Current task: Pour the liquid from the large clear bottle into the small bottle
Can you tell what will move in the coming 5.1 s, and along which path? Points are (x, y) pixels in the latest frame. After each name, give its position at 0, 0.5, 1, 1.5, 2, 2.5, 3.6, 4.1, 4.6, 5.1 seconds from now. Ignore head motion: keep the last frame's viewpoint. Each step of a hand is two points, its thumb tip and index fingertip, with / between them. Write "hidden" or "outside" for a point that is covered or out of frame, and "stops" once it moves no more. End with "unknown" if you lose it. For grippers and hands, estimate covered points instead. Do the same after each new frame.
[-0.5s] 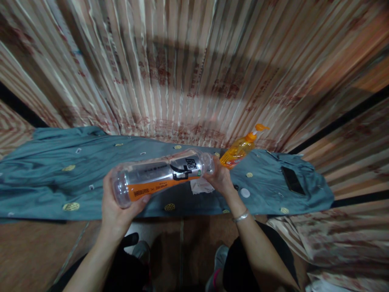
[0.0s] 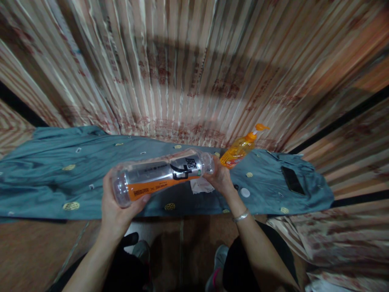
left hand: (148, 192)/(124, 167) (149, 193)/(122, 167) (150, 192)/(121, 167) (148, 193)/(119, 167) (146, 193)/(118, 165) (145, 193)/(117, 165) (147, 194)/(121, 163) (147, 194)/(122, 162) (146, 195)/(118, 163) (146, 195)/(118, 163)

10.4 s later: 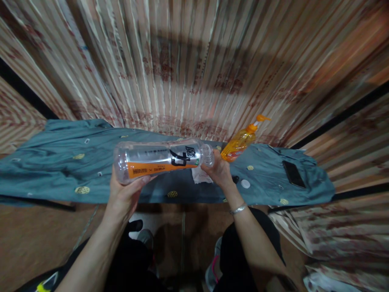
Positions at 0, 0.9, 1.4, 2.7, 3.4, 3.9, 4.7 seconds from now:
left hand: (152, 174)/(134, 154) (155, 172)/(143, 160) (155, 170)/(144, 171) (162, 169)/(153, 164) (161, 172)/(150, 161) stops

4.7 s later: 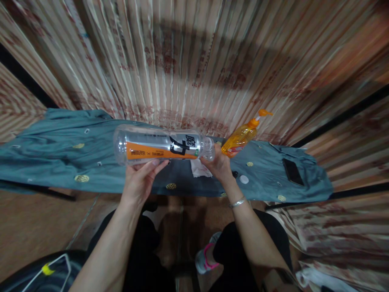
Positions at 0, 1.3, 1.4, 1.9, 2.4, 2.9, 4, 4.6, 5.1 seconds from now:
left hand: (162, 159)/(150, 149) (161, 160)/(147, 144) (160, 160)/(145, 143) (158, 160)/(146, 144) (158, 160)/(144, 144) (157, 160)/(143, 144) (157, 160)/(144, 142) (157, 160)/(146, 144) (156, 161)/(147, 149)

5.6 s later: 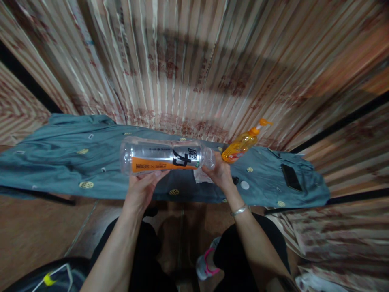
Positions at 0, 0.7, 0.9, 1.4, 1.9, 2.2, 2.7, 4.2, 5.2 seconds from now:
left hand: (163, 169)/(152, 152) (164, 169)/(151, 152) (164, 170)/(152, 151) (165, 170)/(152, 152) (164, 171)/(153, 154) (163, 171)/(154, 161) (164, 171)/(155, 161) (164, 171)/(151, 152) (163, 171)/(147, 148)

